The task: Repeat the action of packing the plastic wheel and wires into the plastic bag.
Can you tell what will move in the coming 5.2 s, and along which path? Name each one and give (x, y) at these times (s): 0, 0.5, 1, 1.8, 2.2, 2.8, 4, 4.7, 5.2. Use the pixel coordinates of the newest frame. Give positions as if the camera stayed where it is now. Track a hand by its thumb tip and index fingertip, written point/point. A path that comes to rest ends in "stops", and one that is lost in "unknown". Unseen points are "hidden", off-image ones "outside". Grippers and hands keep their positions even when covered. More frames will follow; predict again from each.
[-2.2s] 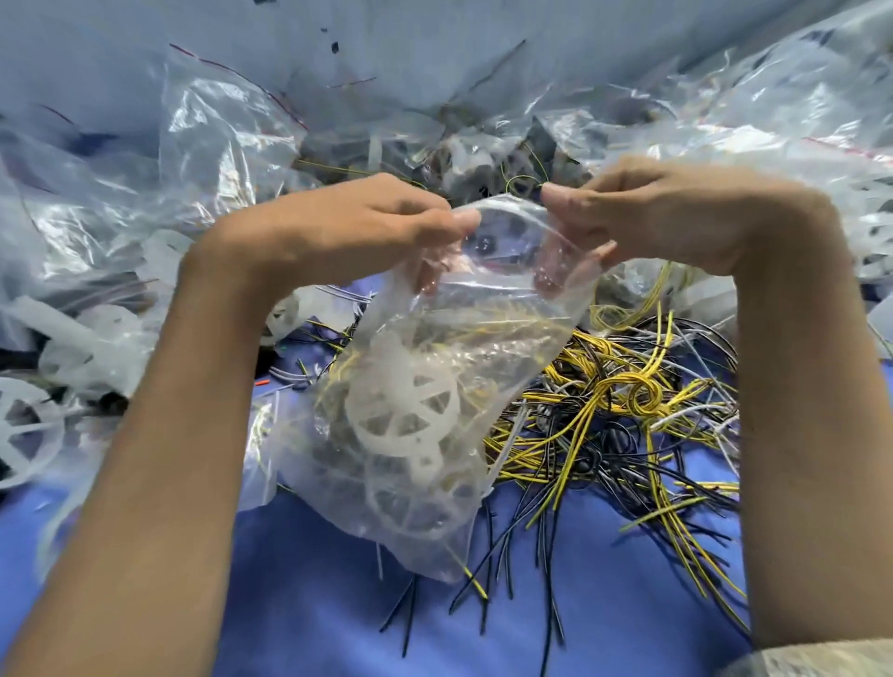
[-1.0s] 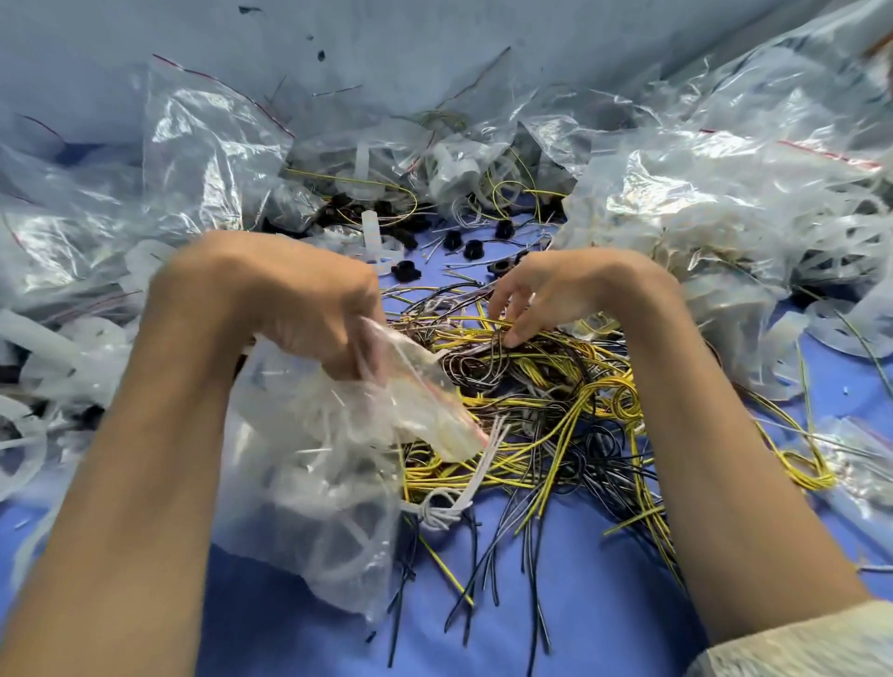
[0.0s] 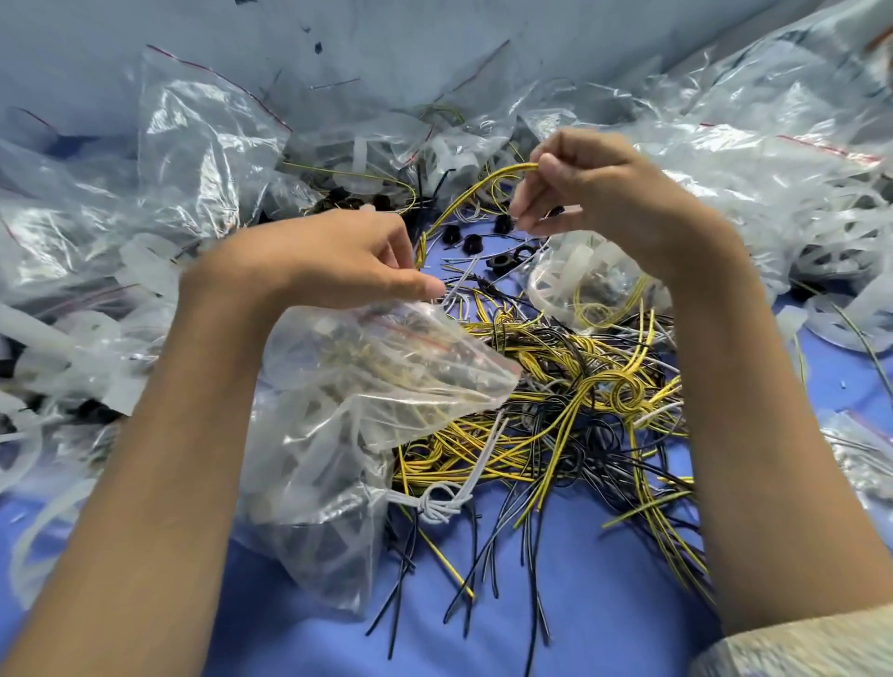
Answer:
knotted yellow wire bundle: (509, 172) (507, 225) (511, 218) (519, 201) (514, 188) (485, 156) (384, 357) (384, 393) (371, 381)
left hand: (452, 291)/(411, 281) (410, 287)/(425, 289) (425, 261)/(435, 259) (419, 280)/(442, 281) (470, 293)/(468, 306) (443, 327)/(422, 342) (488, 311)/(473, 332) (493, 287)/(467, 305) (523, 283)/(498, 308)
right hand: (535, 166)/(534, 180) (532, 237)/(522, 245) (441, 290)/(467, 221) (495, 193)/(531, 192) (489, 170)/(511, 187) (505, 122)/(446, 155) (416, 355)/(414, 340) (410, 360)/(395, 373) unknown

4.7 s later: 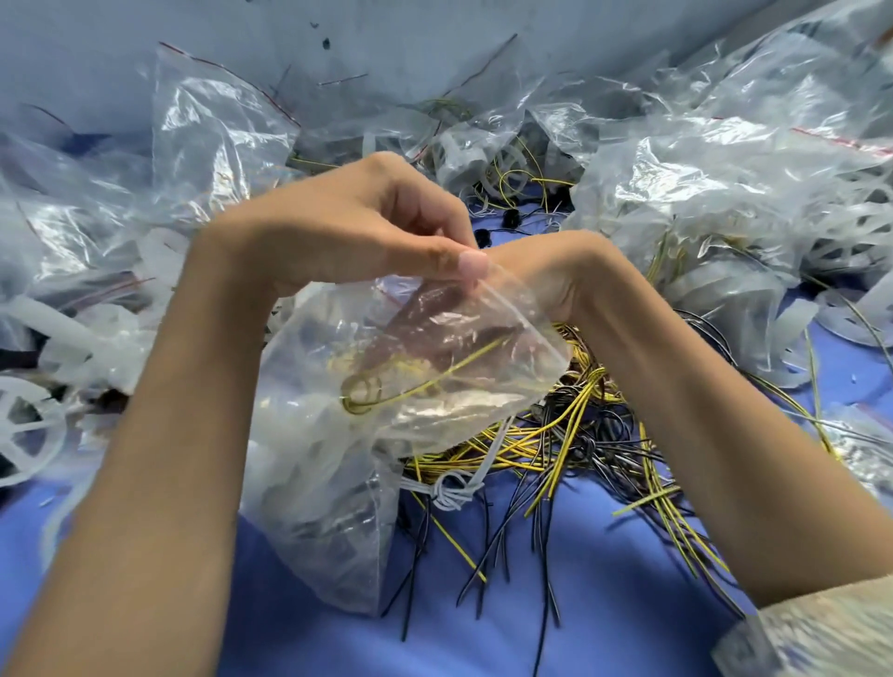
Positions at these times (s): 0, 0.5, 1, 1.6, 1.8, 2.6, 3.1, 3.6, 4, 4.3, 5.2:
clear zip bag containing white plastic wheels: (377, 426) (387, 430) (342, 409) (359, 433) (356, 435) (339, 446) (348, 439) (344, 448) (346, 450) (349, 447) (354, 446)
knotted yellow wire bundle: (398, 384) (386, 372) (373, 360) (387, 384) (385, 382) (328, 415) (324, 421) (340, 433) stops
left hand: (506, 280)/(480, 298) (535, 275)/(511, 301) (405, 229)/(380, 231) (445, 290)/(411, 301) (445, 292)/(407, 300) (480, 262)/(460, 269) (462, 253)/(440, 274) (422, 300)/(402, 308) (434, 300)/(414, 311) (446, 305)/(418, 320) (459, 307)/(426, 323)

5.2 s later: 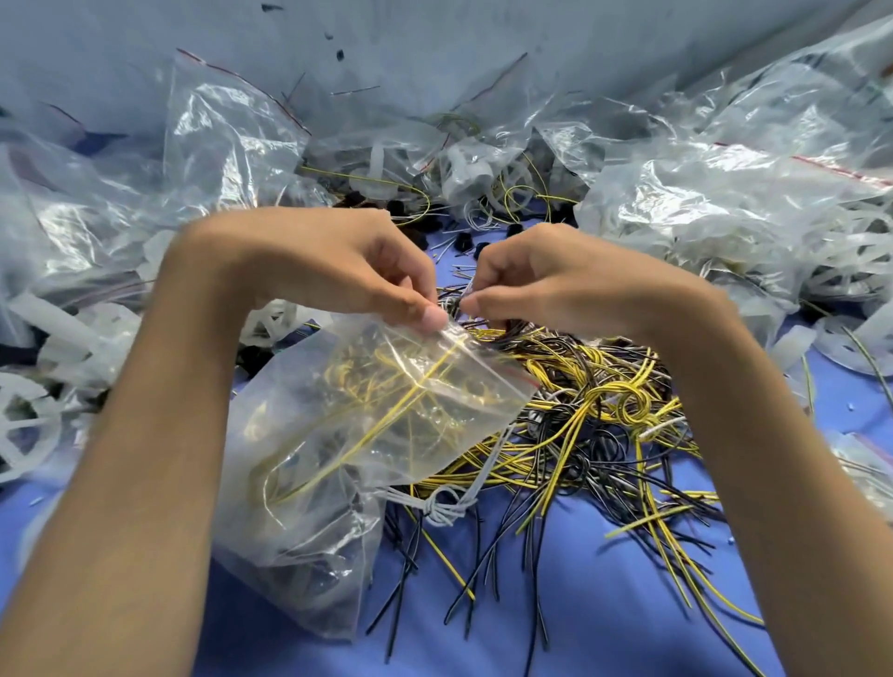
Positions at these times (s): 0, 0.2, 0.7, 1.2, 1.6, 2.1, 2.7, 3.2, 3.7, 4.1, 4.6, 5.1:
clear zip bag containing white plastic wheels: (349, 458) (350, 458) (352, 450) (343, 461) (346, 466) (354, 450) (357, 441) (358, 443) (373, 442) (370, 437) (366, 449) (373, 445)
knotted yellow wire bundle: (338, 447) (336, 444) (336, 445) (332, 453) (332, 452) (341, 453) (339, 445) (340, 451) (348, 450) (350, 444) (353, 456) (352, 465)
coiled black wire bundle: (467, 307) (489, 294) (478, 277) (525, 239) (613, 150) (485, 293) (460, 238) (484, 236) (490, 239) (484, 224) (518, 289) (405, 330)
left hand: (459, 323)/(426, 337) (468, 304)/(434, 331) (478, 285)/(454, 290) (445, 341)/(440, 325) (446, 357)/(438, 337) (491, 239)/(453, 291) (459, 213)/(441, 241) (477, 251)/(453, 287) (489, 244)/(471, 278) (496, 214)/(475, 260) (507, 273)/(472, 306) (546, 260)/(509, 295)
right hand: (455, 304)/(479, 321) (463, 278)/(471, 301) (456, 254)/(462, 275) (513, 204)/(528, 220) (605, 113)/(588, 138) (474, 251)/(454, 224) (454, 230)/(449, 246) (512, 195)/(502, 236) (495, 181)/(462, 264) (452, 255)/(449, 263) (452, 243)/(476, 307) (434, 357)/(410, 329)

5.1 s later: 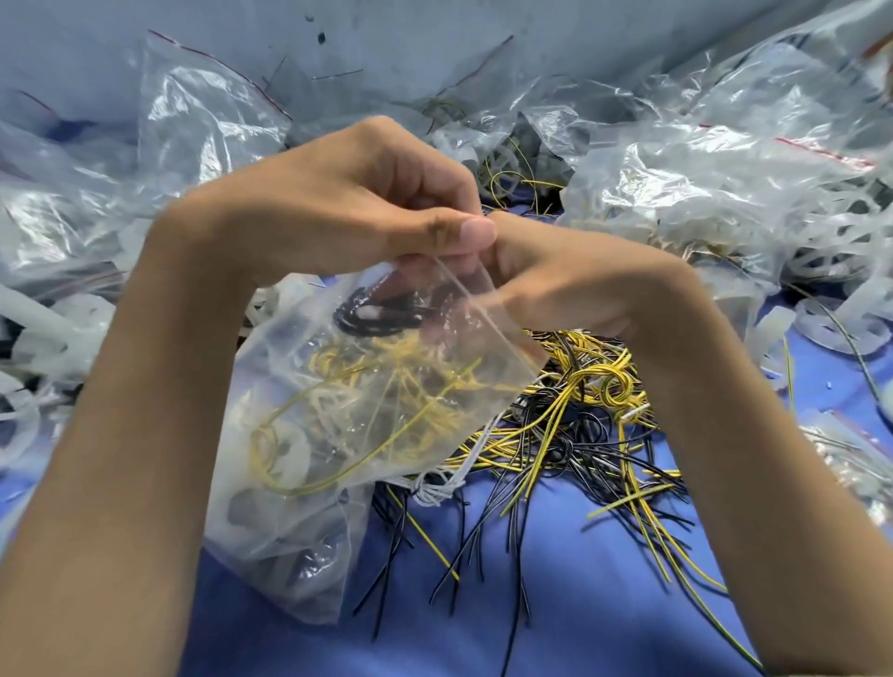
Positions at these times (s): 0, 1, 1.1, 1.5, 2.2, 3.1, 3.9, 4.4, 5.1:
clear zip bag containing white plastic wheels: (349, 426) (349, 437) (345, 435) (338, 434) (345, 449) (359, 453) (358, 432) stops
coiled black wire bundle: (384, 313) (327, 412) (320, 425) (324, 416) (330, 411) (331, 420) stops
knotted white wire bundle: (435, 487) (435, 487) (435, 487) (435, 487) (435, 487) (483, 263) (464, 190) (470, 208) (406, 300)
left hand: (520, 237)/(485, 273) (502, 247)/(482, 290) (497, 240)/(478, 284) (463, 246)/(434, 274) (456, 320)/(417, 328) (501, 303)/(440, 313) (487, 167)/(477, 234) (470, 194)/(456, 255) (492, 247)/(459, 266)

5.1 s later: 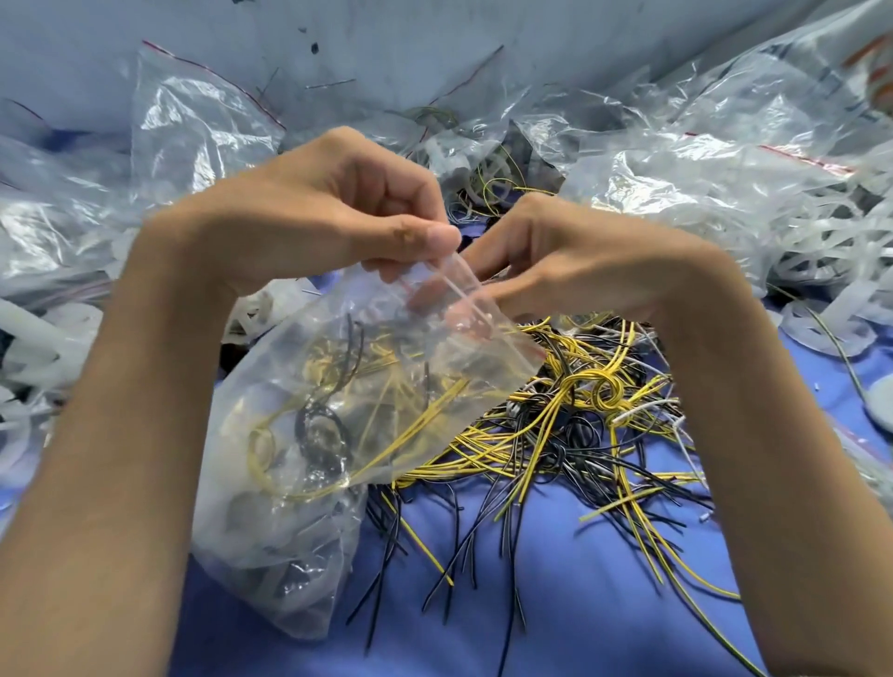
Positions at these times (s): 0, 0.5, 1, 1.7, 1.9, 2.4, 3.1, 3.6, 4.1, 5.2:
clear zip bag containing white plastic wheels: (346, 433) (374, 441) (364, 452) (345, 473) (345, 472) (351, 472) (344, 466) (359, 443) (348, 415) (481, 375)
knotted yellow wire bundle: (328, 461) (346, 470) (356, 470) (367, 473) (366, 473) (365, 479) (367, 476) (352, 479) (352, 452) (532, 424)
coiled black wire bundle: (324, 430) (346, 435) (339, 442) (331, 437) (333, 437) (327, 441) (321, 445) (324, 443) (334, 409) (468, 418)
knotted white wire bundle: (398, 307) (387, 396) (379, 466) (353, 480) (352, 479) (351, 485) (343, 497) (332, 491) (351, 444) (514, 460)
small black plastic knob: hidden hidden hidden (399, 263) (402, 269) (413, 289) (436, 335) hidden hidden hidden
left hand: (481, 255)/(449, 273) (554, 247)/(526, 275) (496, 291)/(472, 316) (439, 356)/(391, 359) (437, 355)/(391, 358) (445, 342)/(400, 357) (457, 317)/(429, 325) (490, 266)/(469, 283) (441, 172)/(412, 190) (377, 174)/(344, 200)

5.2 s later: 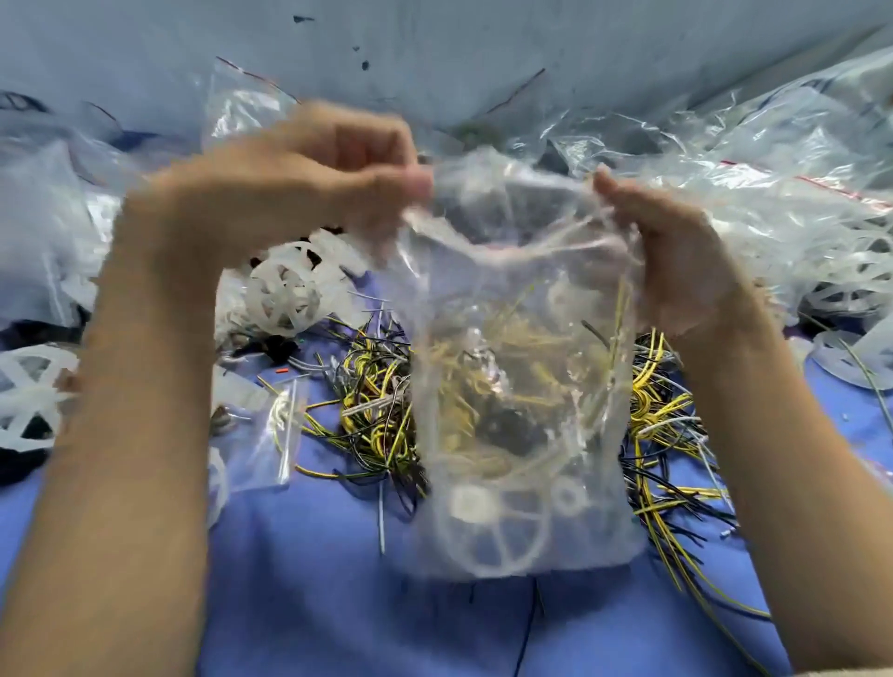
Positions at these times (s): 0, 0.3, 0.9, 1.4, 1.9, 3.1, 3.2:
clear zip bag containing white plastic wheels: (519, 377) (519, 408) (520, 382) (521, 390) (525, 392) (533, 397) (535, 397)
coiled black wire bundle: (505, 416) (508, 422) (520, 414) (521, 413) (523, 416) (522, 428) (522, 429)
knotted white wire bundle: (551, 454) (560, 445) (568, 443) (571, 446) (575, 445) stops
left hand: (442, 190)/(411, 211) (424, 241)/(411, 259) (423, 190)/(404, 212) (426, 214)/(411, 239) (447, 222)/(439, 242) (495, 235)/(483, 245) (493, 242)/(474, 249)
right hand: (583, 184)/(552, 209) (562, 235)/(557, 255) (629, 206)/(614, 225) (629, 228)/(621, 246) (614, 235)/(599, 251) (583, 241)/(577, 245) (583, 245)/(575, 250)

